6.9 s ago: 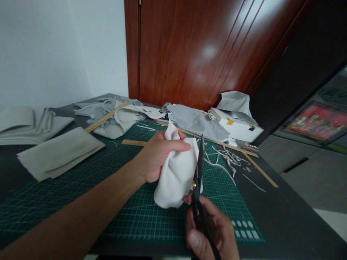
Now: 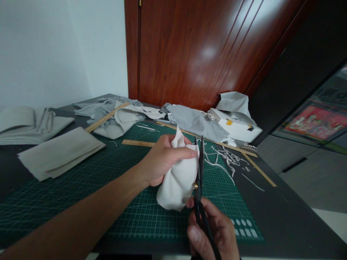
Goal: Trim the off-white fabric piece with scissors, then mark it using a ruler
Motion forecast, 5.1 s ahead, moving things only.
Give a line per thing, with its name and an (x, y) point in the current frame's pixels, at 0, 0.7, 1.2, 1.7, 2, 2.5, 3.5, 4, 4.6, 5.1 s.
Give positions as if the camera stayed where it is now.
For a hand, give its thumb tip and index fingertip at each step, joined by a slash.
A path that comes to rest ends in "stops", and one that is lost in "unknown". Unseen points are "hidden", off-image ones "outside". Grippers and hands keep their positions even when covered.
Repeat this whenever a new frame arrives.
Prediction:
black tailor's scissors: (198, 193) (198, 193) (198, 193) (198, 193) (198, 193) (200, 190) (193, 155) (221, 131) (216, 133) (223, 134)
off-white square fabric piece: (178, 173) (179, 174) (178, 174) (178, 174) (178, 174) (178, 174) (165, 151) (171, 159) (183, 161) (188, 155)
small off-white fabric offcut: hidden hidden hidden hidden hidden hidden (176, 188) (205, 151) hidden hidden
left hand: (203, 155)/(192, 151) (203, 155)/(192, 152) (202, 155)/(192, 151) (200, 155)/(192, 151) (200, 154)/(192, 151) (201, 154)/(191, 150) (179, 127)/(166, 125) (188, 140)/(179, 137) (187, 156)/(185, 143) (188, 152)/(189, 140)
right hand: (187, 229)/(184, 207) (183, 227)/(184, 210) (183, 226)/(184, 210) (181, 227)/(184, 212) (181, 227)/(184, 211) (181, 221)/(186, 207) (188, 172)/(189, 167) (206, 137)/(214, 137) (202, 150)/(208, 145) (209, 149)/(214, 143)

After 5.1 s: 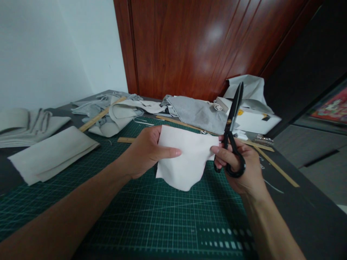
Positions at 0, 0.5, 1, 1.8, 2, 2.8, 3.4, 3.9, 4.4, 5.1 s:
black tailor's scissors: (229, 128) (236, 129) (234, 134) (228, 137) (227, 136) (198, 143) (197, 143) (194, 144) (223, 134) (228, 137)
off-white square fabric piece: (184, 156) (191, 152) (167, 168) (164, 179) (164, 179) (167, 178) (165, 175) (167, 179) (205, 161) (203, 148)
left hand: (183, 153)/(186, 137) (187, 150)/(181, 141) (166, 145)/(163, 142) (173, 162)/(182, 150) (177, 173)/(183, 171) (180, 157)/(180, 146) (182, 167)/(183, 162) (179, 150)/(178, 143) outside/(227, 189) (199, 138)/(208, 135)
right hand: (210, 148)/(218, 139) (218, 143)/(224, 139) (218, 142)/(224, 142) (212, 144)/(217, 144) (212, 144)/(217, 144) (187, 168)/(193, 155) (186, 169)/(191, 154) (182, 168)/(189, 158) (215, 144)/(220, 154) (222, 146)/(223, 144)

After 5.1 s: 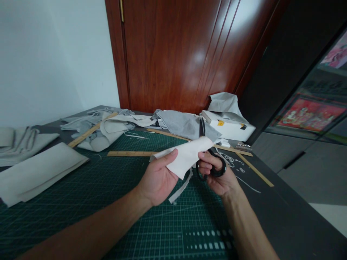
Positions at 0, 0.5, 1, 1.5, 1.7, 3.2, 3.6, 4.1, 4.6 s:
black tailor's scissors: (203, 147) (196, 145) (196, 146) (189, 148) (187, 150) (182, 150) (178, 152) (194, 145) (203, 144)
off-white square fabric piece: (183, 157) (175, 162) (170, 164) (174, 166) (174, 167) (157, 108) (149, 114) (156, 150) (165, 152)
left hand: (179, 148)/(187, 146) (184, 160)/(183, 154) (174, 160)/(176, 140) (189, 181)/(187, 160) (192, 185)/(185, 158) (175, 100)/(163, 98) (162, 103)/(152, 110) (167, 145)/(163, 141) (155, 140)/(155, 128)
right hand: (198, 154)/(201, 152) (189, 160)/(196, 160) (185, 164)/(191, 159) (181, 170)/(186, 161) (179, 171)/(183, 164) (166, 170)/(173, 157) (158, 177)/(168, 159) (174, 163)/(183, 153) (188, 160)/(193, 151)

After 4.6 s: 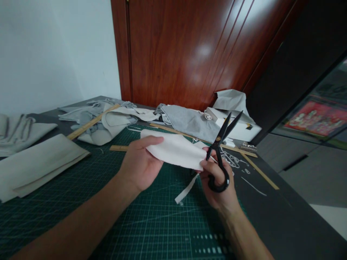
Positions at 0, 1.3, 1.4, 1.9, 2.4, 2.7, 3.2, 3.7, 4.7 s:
black tailor's scissors: (217, 144) (201, 148) (200, 147) (198, 148) (197, 149) (198, 149) (196, 151) (186, 163) (175, 195)
off-white square fabric piece: (176, 150) (172, 164) (172, 164) (171, 162) (172, 160) (170, 160) (166, 151) (154, 109) (140, 118)
left hand: (165, 137)/(164, 123) (174, 161)/(181, 147) (181, 152)/(183, 151) (173, 156)/(172, 148) (170, 147)/(172, 145) (181, 158)/(181, 154) (172, 138)/(168, 137) (156, 93)/(149, 93) (142, 103)/(137, 102)
right hand: (201, 160)/(205, 151) (190, 173)/(191, 158) (190, 175)/(190, 158) (187, 176)/(189, 159) (186, 177)/(188, 159) (185, 178)/(189, 158) (177, 180)/(185, 160) (168, 198)/(173, 173) (151, 256)/(163, 197)

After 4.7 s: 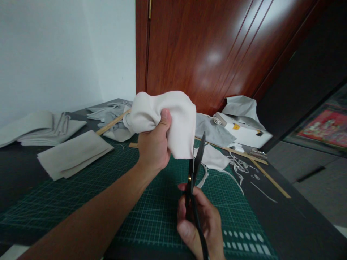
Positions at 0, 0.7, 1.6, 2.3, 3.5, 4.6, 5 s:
left hand: (172, 105)/(164, 105) (167, 108)/(163, 107) (166, 108)/(158, 106) (168, 113)/(157, 104) stops
right hand: (176, 225)/(180, 187) (176, 228)/(178, 190) (175, 228)/(179, 191) (176, 228)/(178, 194) (176, 228)/(179, 199) (171, 227)/(177, 204) (173, 223)/(178, 205)

